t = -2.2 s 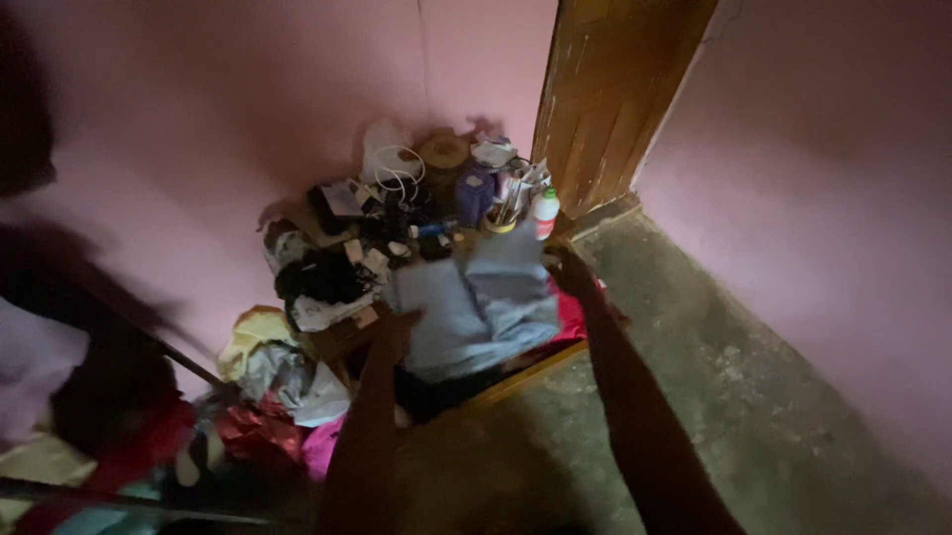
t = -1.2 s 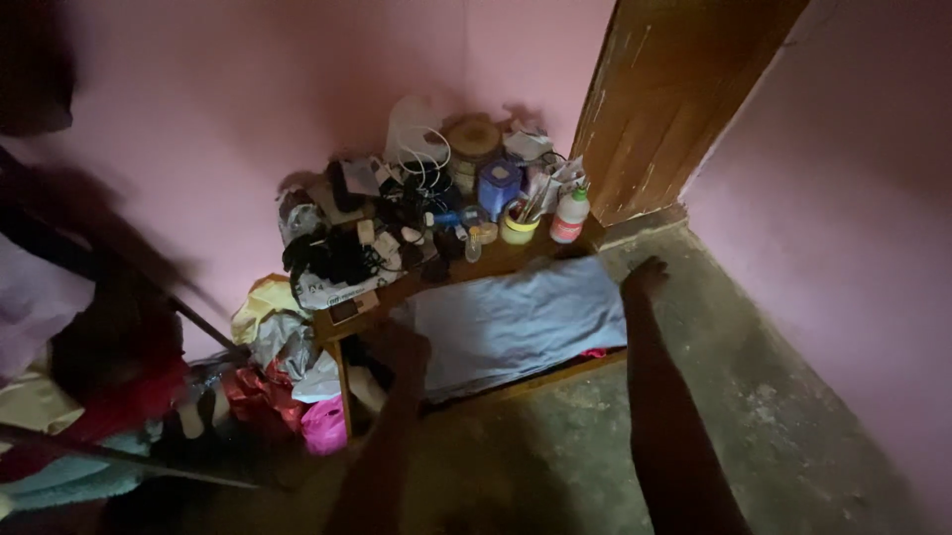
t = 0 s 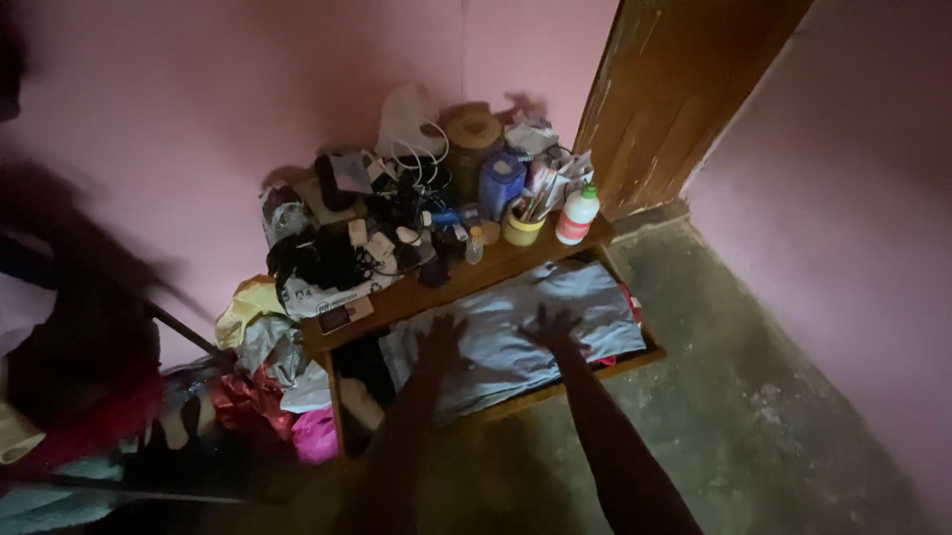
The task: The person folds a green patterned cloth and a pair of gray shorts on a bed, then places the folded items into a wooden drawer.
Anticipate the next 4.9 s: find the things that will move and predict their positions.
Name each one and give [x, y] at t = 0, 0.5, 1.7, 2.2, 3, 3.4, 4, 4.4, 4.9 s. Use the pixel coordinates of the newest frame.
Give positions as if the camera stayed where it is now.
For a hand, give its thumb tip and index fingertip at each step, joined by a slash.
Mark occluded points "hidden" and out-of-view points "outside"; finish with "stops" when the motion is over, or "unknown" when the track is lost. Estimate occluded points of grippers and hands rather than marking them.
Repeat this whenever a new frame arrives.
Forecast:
left hand: [471, 371]/[464, 321] [472, 351]/[466, 305] [480, 348]/[472, 305] [475, 346]/[467, 304] [406, 357]/[374, 345] [400, 348]/[364, 335] [374, 346]/[334, 333] [461, 343]/[443, 296] [468, 351]/[459, 306]
right hand: [510, 328]/[539, 288] [502, 325]/[534, 296] [505, 322]/[537, 289] [499, 321]/[530, 286] [493, 326]/[515, 285] [472, 355]/[479, 301] [506, 352]/[510, 299] [504, 344]/[508, 297] [498, 322]/[521, 293]

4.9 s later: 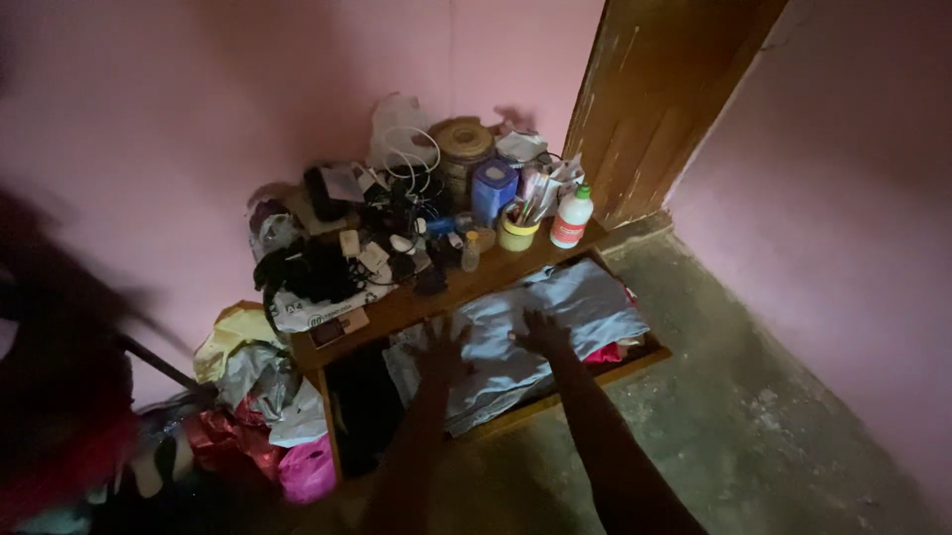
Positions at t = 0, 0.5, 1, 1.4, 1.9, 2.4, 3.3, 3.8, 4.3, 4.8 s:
gray shorts: [512, 342] [511, 348] [512, 352] [502, 353] [495, 344] [516, 351] [537, 236] [536, 218] [485, 302] [459, 375]
left hand: [480, 370]/[468, 324] [478, 378]/[470, 332] [475, 369]/[472, 333] [472, 383]/[463, 336] [470, 376]/[459, 331] [535, 330]/[525, 298] [520, 143]/[498, 113] [509, 131]/[503, 126] [398, 305]/[393, 299] [350, 399]/[334, 390]
right hand: [507, 338]/[528, 308] [506, 341]/[521, 307] [507, 345]/[525, 310] [541, 306]/[574, 279] [571, 306]/[606, 296] [561, 279]/[580, 258] [551, 215]/[579, 147] [566, 248]/[577, 225] [539, 322]/[550, 283] [553, 365]/[572, 340]

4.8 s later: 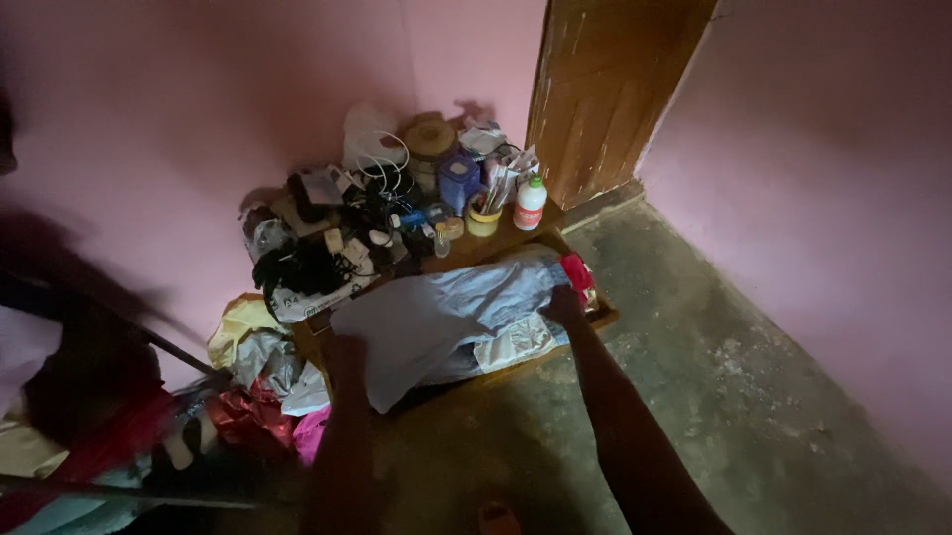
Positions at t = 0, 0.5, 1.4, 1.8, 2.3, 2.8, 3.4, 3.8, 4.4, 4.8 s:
gray shorts: [449, 320] [446, 331] [441, 348] [441, 347] [434, 342] [446, 333] [463, 333] [542, 259] [478, 326] [481, 317]
left hand: [353, 339]/[339, 333] [423, 369]/[419, 354] [468, 352]/[469, 344] [466, 351]/[467, 346] [468, 360]/[465, 336] [435, 332]/[418, 306] [403, 344]/[377, 335] [500, 261]/[481, 238] [398, 329]/[361, 323] [425, 334]/[390, 322]
right hand: [534, 310]/[552, 288] [532, 302]/[558, 282] [559, 308]/[575, 307] [545, 304]/[560, 305] [529, 287]/[545, 289] [539, 295]/[556, 296] [547, 307]/[559, 305] [593, 257]/[606, 253] [571, 280]/[581, 273] [574, 263]/[587, 256]

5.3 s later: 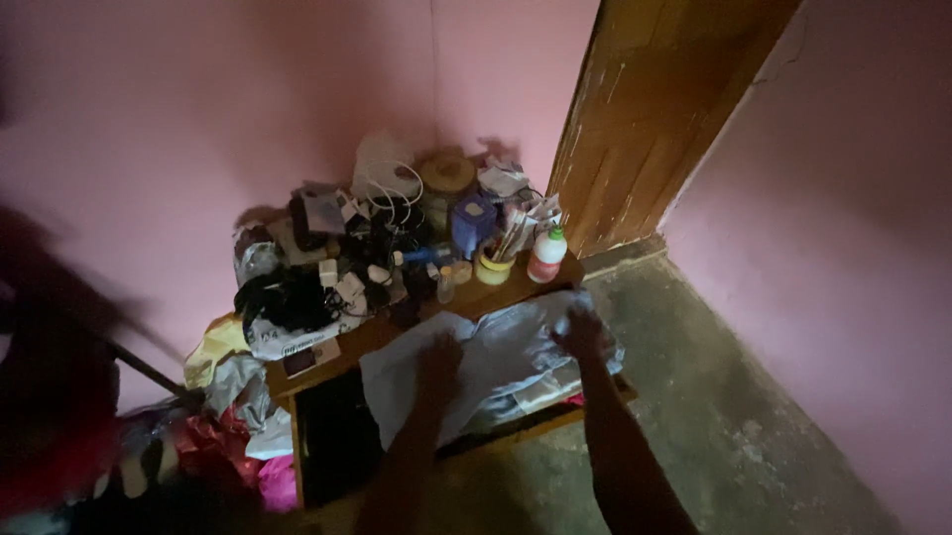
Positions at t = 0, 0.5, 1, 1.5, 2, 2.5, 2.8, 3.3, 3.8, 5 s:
gray shorts: [488, 366] [487, 375] [483, 382] [477, 371] [480, 365] [489, 357] [495, 360] [501, 364] [486, 358] [481, 347]
left hand: [472, 394]/[453, 351] [464, 401]/[448, 357] [459, 391]/[438, 341] [455, 367]/[437, 331] [455, 367]/[435, 332] [435, 375]/[411, 348] [440, 383]/[402, 349] [437, 384]/[401, 344] [428, 376]/[395, 342] [464, 424]/[459, 384]
right hand: [543, 331]/[569, 301] [531, 339]/[557, 307] [530, 323]/[545, 298] [524, 305]/[541, 282] [540, 312]/[565, 291] [561, 338]/[590, 317] [570, 346]/[598, 327] [566, 351]/[594, 327] [559, 336]/[597, 315] [525, 404]/[536, 346]

